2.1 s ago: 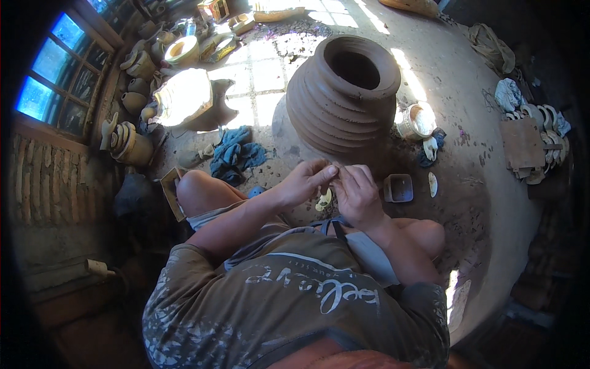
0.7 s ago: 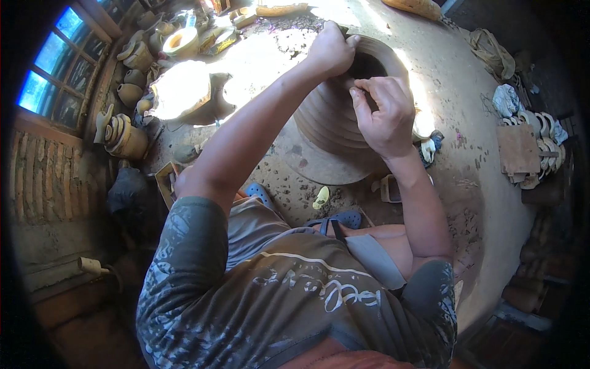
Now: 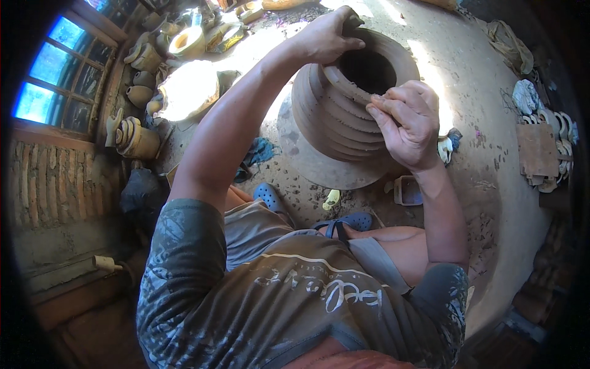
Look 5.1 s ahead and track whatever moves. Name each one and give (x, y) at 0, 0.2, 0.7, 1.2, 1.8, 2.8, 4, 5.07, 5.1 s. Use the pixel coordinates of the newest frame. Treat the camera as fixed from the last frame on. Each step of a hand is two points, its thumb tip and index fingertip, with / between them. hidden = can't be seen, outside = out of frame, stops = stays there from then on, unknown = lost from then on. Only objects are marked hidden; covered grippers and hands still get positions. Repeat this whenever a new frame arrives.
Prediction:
large ribbed clay pot: (352, 96) (354, 94) (354, 95) (359, 99) (357, 98) (363, 100) (363, 101) (355, 96) (354, 96)
round pottery wheel: (337, 138) (340, 138) (347, 138) (346, 140) (344, 139) (348, 139) (359, 142) (343, 139) (341, 139)
small lump of clay: (352, 21) (350, 21) (336, 21) (347, 39) (333, 31) (342, 43) (363, 166) (329, 27) (329, 27)
left hand: (365, 43)/(356, 21) (368, 38)/(356, 22) (351, 33)/(339, 25) (360, 47)/(346, 45) (339, 39)/(335, 39) (354, 50)/(341, 48) (374, 174)/(370, 170) (358, 36)/(326, 26) (356, 33)/(325, 25)
right hand: (376, 108)/(379, 104) (408, 109)/(411, 105) (398, 125)/(404, 82) (374, 142)/(403, 95) (384, 128)/(380, 117) (411, 127)/(398, 96) (374, 185)/(377, 169) (380, 125)/(382, 119) (376, 123)/(377, 118)

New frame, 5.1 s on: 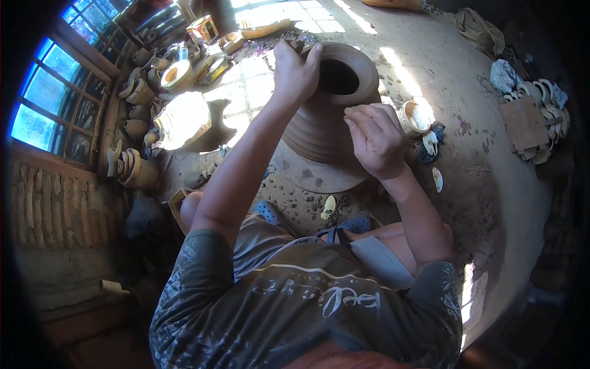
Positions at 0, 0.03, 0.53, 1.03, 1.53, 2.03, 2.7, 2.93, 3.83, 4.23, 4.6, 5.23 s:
small lump of clay: (298, 46) (298, 46) (319, 43) (329, 40) (306, 45) hidden hidden hidden hidden hidden (251, 125) (311, 158)
left hand: (322, 50)/(296, 46) (321, 47)/(295, 45) (328, 55)/(313, 41) (340, 49)/(337, 41) (316, 42)/(306, 45) (341, 76)/(326, 60) (338, 149)/(322, 129) (317, 110)/(306, 75) (286, 91)/(298, 73) (287, 101)/(290, 71) (249, 137)/(246, 127) (364, 174)/(352, 155)
right hand: (352, 120)/(351, 113) (348, 119)/(346, 113) (339, 111)/(337, 107) (393, 101)/(400, 97) (383, 96)/(385, 94) (343, 135)/(348, 124) (385, 167)/(390, 165) (454, 166)/(451, 155) (458, 274)/(460, 279) (436, 262)/(438, 263) (435, 260)/(437, 259) (446, 184)/(444, 182)

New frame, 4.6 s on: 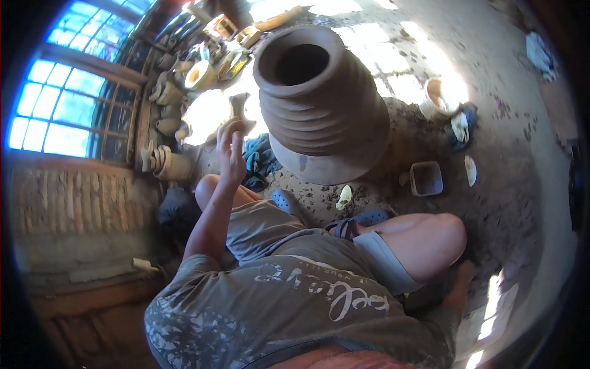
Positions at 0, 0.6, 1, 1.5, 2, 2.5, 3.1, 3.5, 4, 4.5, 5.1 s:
large ribbed clay pot: (314, 92) (314, 92) (314, 92) (314, 92) (317, 95) (323, 92) (325, 94) (332, 92) (322, 92) (314, 92) (325, 91)
small lump of clay: (237, 126) (288, 153) (329, 177) (309, 140) (290, 106) (272, 77) (269, 60) (264, 65) (270, 99) (273, 118) (269, 93)
left hand: (234, 138)/(235, 129) (330, 170)/(327, 148) (318, 170)/(327, 188) (314, 165)/(329, 181) (260, 121)/(280, 118) (280, 79)/(268, 72) (270, 60)/(273, 56) (265, 65)/(269, 62) (270, 102)/(263, 92) (260, 125)/(280, 106) (263, 94)/(280, 81)
right hand: (464, 262)/(467, 262) (460, 179)/(460, 175) (338, 194)/(341, 180) (324, 182)/(319, 169) (324, 140)/(324, 125) (284, 84)/(284, 80) (292, 94)/(291, 90) (358, 85)/(357, 74) (334, 127)/(335, 69) (283, 137)/(280, 97) (290, 50)/(302, 57)

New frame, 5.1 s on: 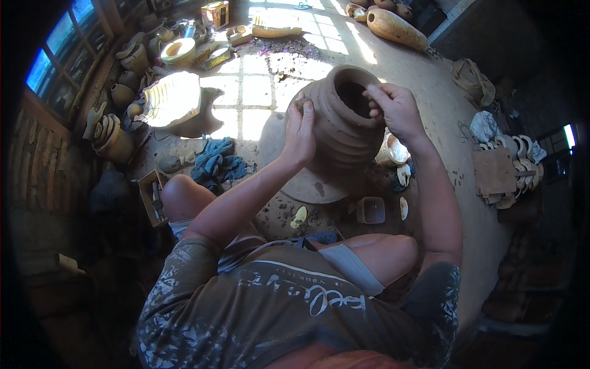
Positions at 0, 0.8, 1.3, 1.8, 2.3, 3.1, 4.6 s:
small lump of clay: (302, 103) (315, 114) (307, 91) (302, 77) (310, 104) (298, 71) (330, 158)
left hand: (304, 104)/(312, 97) (321, 119)/(306, 100) (308, 94)/(307, 89) (305, 79)/(304, 74) (317, 109)/(305, 92) (304, 74)/(299, 70) (336, 160)/(333, 167)
right hand: (367, 89)/(363, 95) (337, 72)/(346, 84) (335, 97)/(342, 104) (352, 85)/(350, 82) (336, 75)/(340, 88) (353, 110)/(357, 108) (343, 173)/(340, 157)

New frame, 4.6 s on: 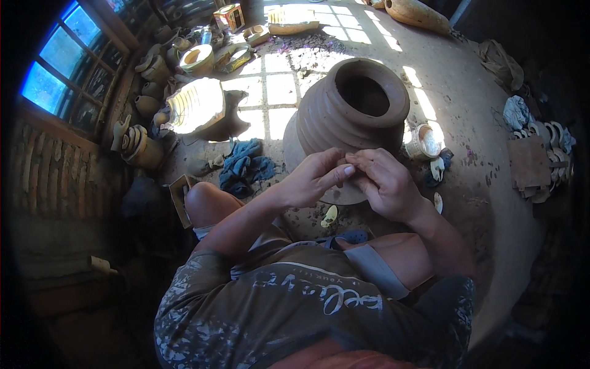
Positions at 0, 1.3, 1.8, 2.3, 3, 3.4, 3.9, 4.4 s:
small lump of clay: (346, 161) (307, 80) (322, 89) (326, 68) (306, 90) (325, 140) (334, 159) (335, 149)
left hand: (351, 163)/(351, 170) (314, 84)/(308, 76) (331, 94)/(321, 90) (332, 72)/(328, 69) (314, 90)/(308, 89) (322, 145)/(312, 127) (324, 167)/(338, 148) (332, 154)/(331, 138)
right hand: (360, 176)/(355, 160) (389, 163)/(391, 158) (353, 111)/(355, 108) (360, 116)/(362, 116) (395, 149)/(403, 111) (386, 162)/(409, 118) (349, 165)/(355, 123) (395, 101)/(391, 116)

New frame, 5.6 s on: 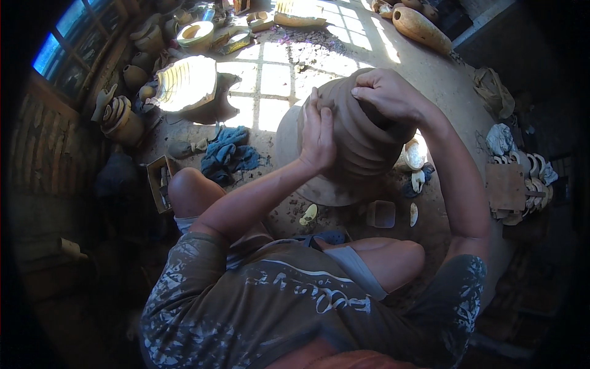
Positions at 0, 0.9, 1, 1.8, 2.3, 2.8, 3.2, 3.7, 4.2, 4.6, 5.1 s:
large ribbed clay pot: (356, 126) (360, 124) (359, 129) (355, 146) (355, 146) (355, 146) (355, 146) (356, 127) stops
round pottery wheel: (332, 155) (334, 157) (332, 158) (312, 203) (312, 203) (312, 203) (312, 203) (332, 159) stops
left hand: (326, 110)/(312, 90) (343, 61)/(339, 65) (349, 65)/(339, 61) (359, 105)/(363, 130) (367, 129)/(372, 123) (354, 135)/(354, 154) (315, 99)/(315, 100) (294, 182)/(294, 170) (314, 215)/(315, 204) (322, 221)/(322, 210) (294, 192)/(293, 185)
right hand: (356, 91)/(362, 95) (415, 137)/(416, 134) (413, 157)/(418, 146) (361, 132)/(364, 117) (362, 141)/(363, 134) (354, 152)/(354, 145) (379, 152)/(383, 143) (403, 189)/(407, 182) (376, 137)/(379, 136) (369, 124)/(372, 123) (373, 139)/(377, 134)

